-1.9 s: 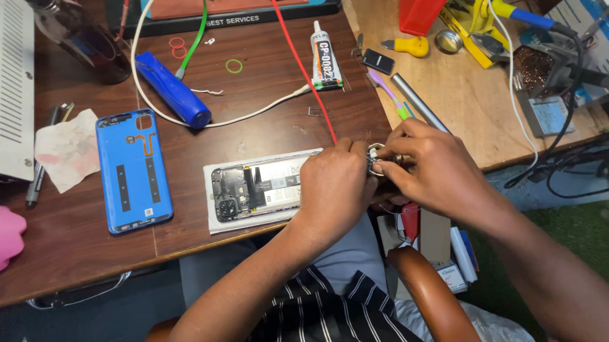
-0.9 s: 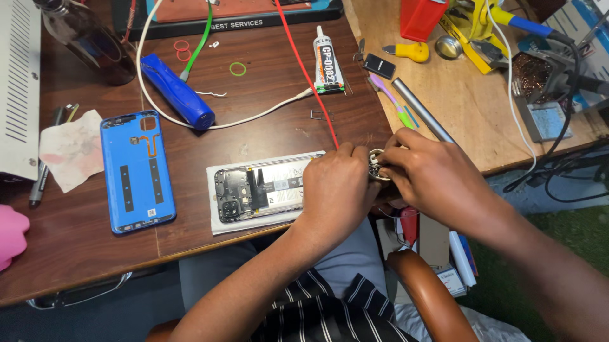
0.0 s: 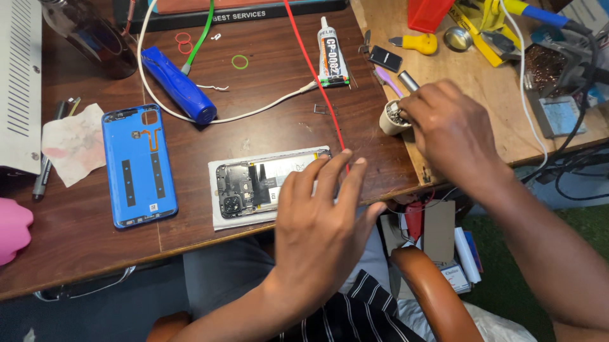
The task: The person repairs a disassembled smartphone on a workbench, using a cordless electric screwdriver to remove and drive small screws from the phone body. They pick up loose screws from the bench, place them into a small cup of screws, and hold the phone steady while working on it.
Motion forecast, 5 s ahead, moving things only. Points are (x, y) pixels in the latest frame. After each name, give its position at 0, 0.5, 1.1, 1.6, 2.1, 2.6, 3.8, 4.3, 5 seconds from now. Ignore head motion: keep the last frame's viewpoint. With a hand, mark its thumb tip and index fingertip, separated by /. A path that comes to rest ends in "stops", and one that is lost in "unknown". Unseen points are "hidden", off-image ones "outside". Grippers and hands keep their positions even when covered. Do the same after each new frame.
small paper cup of screws: (395, 117) (386, 108) stops
silver electric screwdriver: (408, 82) (408, 82) (408, 82) (408, 82) (408, 82) (408, 82) (429, 105) (503, 87) (502, 136)
left hand: (377, 209)/(358, 162) (294, 201)/(275, 154) (304, 212)/(276, 150) (290, 209)/(265, 150) (258, 202)/(230, 156) (260, 203)/(236, 158) (267, 205)/(235, 146) stops
right hand: (415, 116)/(403, 106) (404, 104)/(403, 95) (407, 86)/(401, 86) (364, 163)/(364, 155) (387, 152)/(384, 142) (404, 137)/(403, 132) (446, 131)/(452, 108) (504, 101)/(490, 93) (472, 141)/(485, 135)

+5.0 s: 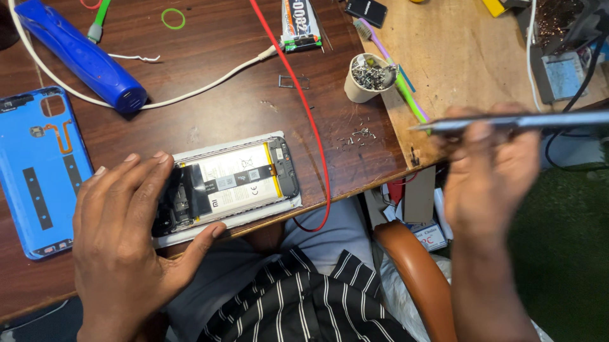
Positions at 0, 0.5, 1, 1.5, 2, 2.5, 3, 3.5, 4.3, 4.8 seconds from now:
silver electric screwdriver: (519, 122) (453, 177) (449, 177) (454, 171) (405, 174) (383, 183) (397, 192) (352, 202) outside outside
left hand: (220, 224)/(164, 158) (212, 226)/(167, 173) (213, 225)/(168, 175) (201, 228)/(162, 186) (292, 205)/(279, 186) (300, 202)/(286, 194) (294, 204)/(283, 196) (211, 223)/(182, 192) (73, 262)/(61, 232) (78, 260)/(68, 229)
right hand: (477, 126)/(492, 116) (385, 167)/(414, 161) (384, 165)/(413, 161) (402, 160)/(425, 150) (404, 163)/(400, 148) (384, 169)/(384, 152) (377, 175)/(390, 162) (353, 178)/(373, 165) (96, 189)/(95, 155) (84, 184)/(78, 154)

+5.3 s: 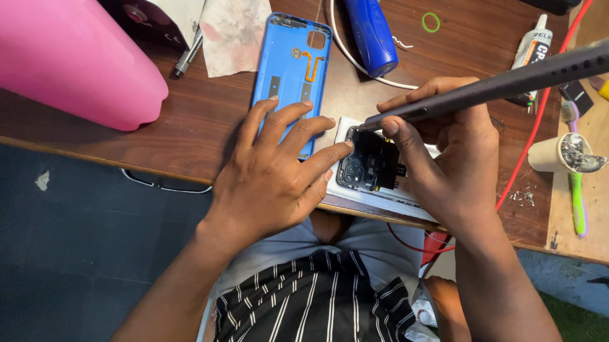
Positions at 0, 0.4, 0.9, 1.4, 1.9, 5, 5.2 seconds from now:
silver electric screwdriver: (488, 90) (454, 54) (458, 54) (469, 63) outside outside outside
left hand: (327, 175)/(344, 146) (343, 199)/(338, 151) (343, 198)/(339, 153) (344, 198)/(339, 153) (380, 195)/(374, 146) (272, 172)/(276, 149) (262, 171)/(273, 149)
right hand: (387, 123)/(417, 101) (371, 116)/(393, 83) (370, 118)/(390, 83) (381, 120)/(405, 83) outside outside outside

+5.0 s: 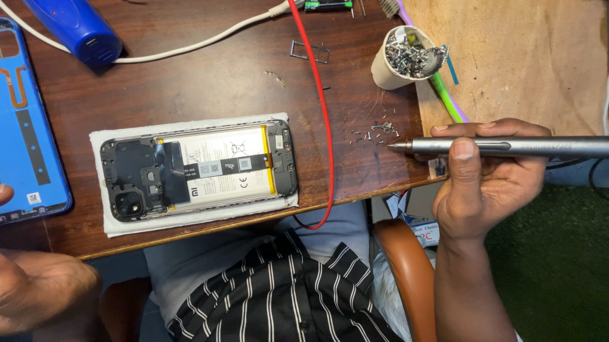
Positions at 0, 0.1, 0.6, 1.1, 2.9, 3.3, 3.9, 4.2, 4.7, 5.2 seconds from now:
silver electric screwdriver: (509, 146) (508, 146) (511, 144) (513, 143) (474, 105) (431, 119) (439, 118) (573, 118) (562, 146) (529, 119)
left hand: (23, 245)/(29, 209) (8, 249)/(25, 212) outside/(16, 213) outside/(3, 209) (13, 232)/(22, 207) (18, 230)/(26, 205) (13, 233)/(30, 206) outside/(25, 204) (10, 220)/(34, 192) (14, 237)/(29, 210)
right hand: (461, 136)/(487, 135) (463, 137)/(487, 135) (470, 135)/(492, 133) (473, 135)/(496, 134) (432, 160)/(439, 163) (418, 164)/(426, 164) (414, 170)/(421, 173) (495, 152)/(497, 146) (572, 145)/(558, 134) (479, 113)/(504, 105)

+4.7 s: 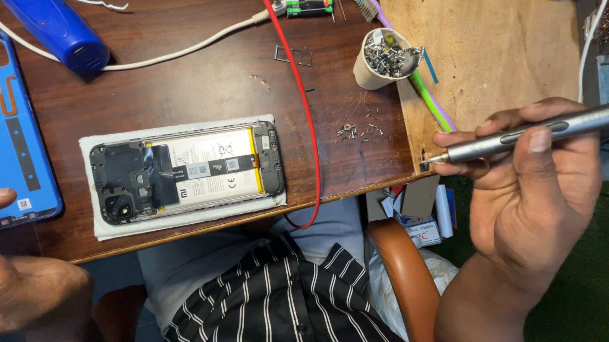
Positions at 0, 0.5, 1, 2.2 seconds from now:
silver electric screwdriver: (528, 136) (498, 112) (496, 109) (502, 106)
left hand: (1, 227)/(25, 199) (5, 243)/(19, 216) (82, 242)/(80, 208) (37, 236)/(45, 210)
right hand: (536, 135)/(524, 125) (453, 108)/(475, 101) (464, 107)/(479, 100) (453, 106)/(488, 93)

